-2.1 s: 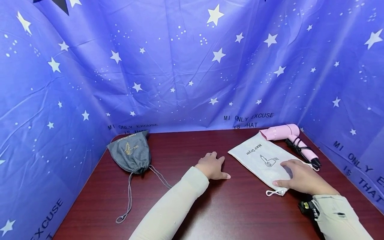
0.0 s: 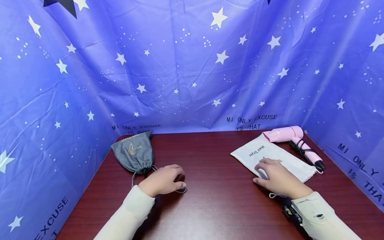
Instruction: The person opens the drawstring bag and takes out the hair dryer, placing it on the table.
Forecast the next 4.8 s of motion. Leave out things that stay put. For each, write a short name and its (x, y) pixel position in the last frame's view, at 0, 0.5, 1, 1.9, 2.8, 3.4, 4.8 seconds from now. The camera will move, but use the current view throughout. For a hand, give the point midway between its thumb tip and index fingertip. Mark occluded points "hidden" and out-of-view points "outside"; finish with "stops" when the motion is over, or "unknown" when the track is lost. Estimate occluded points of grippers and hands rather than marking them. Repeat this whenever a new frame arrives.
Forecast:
gray drawstring bag: (134, 152) (134, 152) (134, 152) (135, 150) (137, 150) (141, 152) (143, 153)
left hand: (189, 182) (171, 165) (153, 155) (147, 155) (152, 157) (156, 159) (146, 159)
right hand: (260, 175) (234, 175) (214, 178) (191, 189) (194, 188) (182, 171) (159, 173)

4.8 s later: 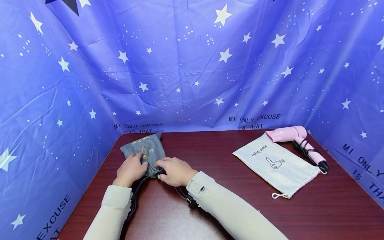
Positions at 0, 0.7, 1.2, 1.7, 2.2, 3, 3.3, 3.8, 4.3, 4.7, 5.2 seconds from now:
gray drawstring bag: (145, 153) (150, 154) (154, 155) (158, 157) (163, 157) (169, 160) (173, 161) (180, 165) (185, 166) stops
left hand: (148, 158) (152, 160) (155, 161) (160, 163) (166, 164) (173, 166) (177, 166) (183, 169) (188, 172) (191, 172) (186, 187)
right hand: (161, 172) (166, 176) (170, 178) (175, 180) (181, 181) (185, 182) (189, 183) (197, 188) (201, 191) stops

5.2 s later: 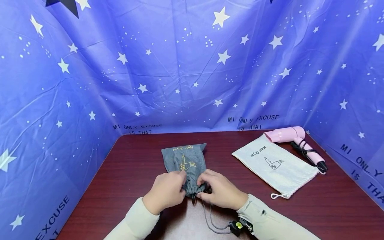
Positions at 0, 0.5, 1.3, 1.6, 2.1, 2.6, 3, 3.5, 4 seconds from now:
left hand: (185, 187) (190, 191) (192, 182) (194, 176) (192, 174) (190, 176) (189, 175) (188, 174) (187, 173)
right hand: (203, 191) (202, 193) (203, 182) (204, 176) (206, 172) (210, 172) (211, 170) (213, 168) (215, 166)

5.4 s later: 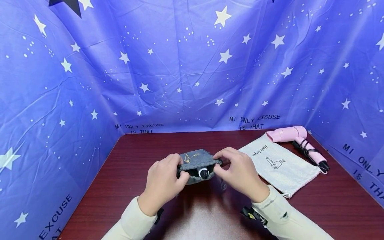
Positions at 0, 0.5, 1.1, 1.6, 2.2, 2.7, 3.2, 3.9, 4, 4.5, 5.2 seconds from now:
white hair dryer with black cord: (203, 173) (205, 172) (207, 172) (208, 170) (209, 169) (211, 170) (210, 175) (216, 182) (216, 182) (215, 184) (212, 176)
left hand: (185, 170) (184, 169) (183, 169) (183, 170) (182, 170) (183, 171) (184, 172) (192, 183) (193, 184) (192, 184) (193, 178)
right hand: (220, 163) (222, 162) (224, 162) (225, 161) (228, 160) (228, 161) (228, 161) (227, 163) (227, 164) (227, 165) (228, 160)

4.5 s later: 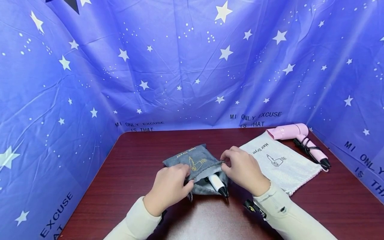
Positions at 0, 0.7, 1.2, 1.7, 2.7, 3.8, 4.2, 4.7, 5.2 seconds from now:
white hair dryer with black cord: (216, 182) (212, 174) (214, 176) (217, 180) (221, 178) (222, 176) (222, 176) (222, 174) (221, 173)
left hand: (193, 182) (193, 176) (199, 186) (198, 179) (175, 158) (177, 164) (178, 164) (175, 163) (174, 160)
right hand: (228, 163) (228, 158) (230, 161) (224, 180) (226, 181) (226, 178) stops

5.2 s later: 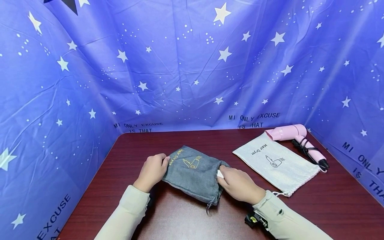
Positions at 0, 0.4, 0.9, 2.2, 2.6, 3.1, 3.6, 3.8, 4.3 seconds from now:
gray drawstring bag: (194, 173) (192, 173) (189, 171) (186, 170) (185, 170) (185, 169) (184, 171) (183, 173) (181, 174)
left hand: (173, 161) (171, 160) (168, 159) (164, 157) (163, 157) (161, 156) (162, 158) stops

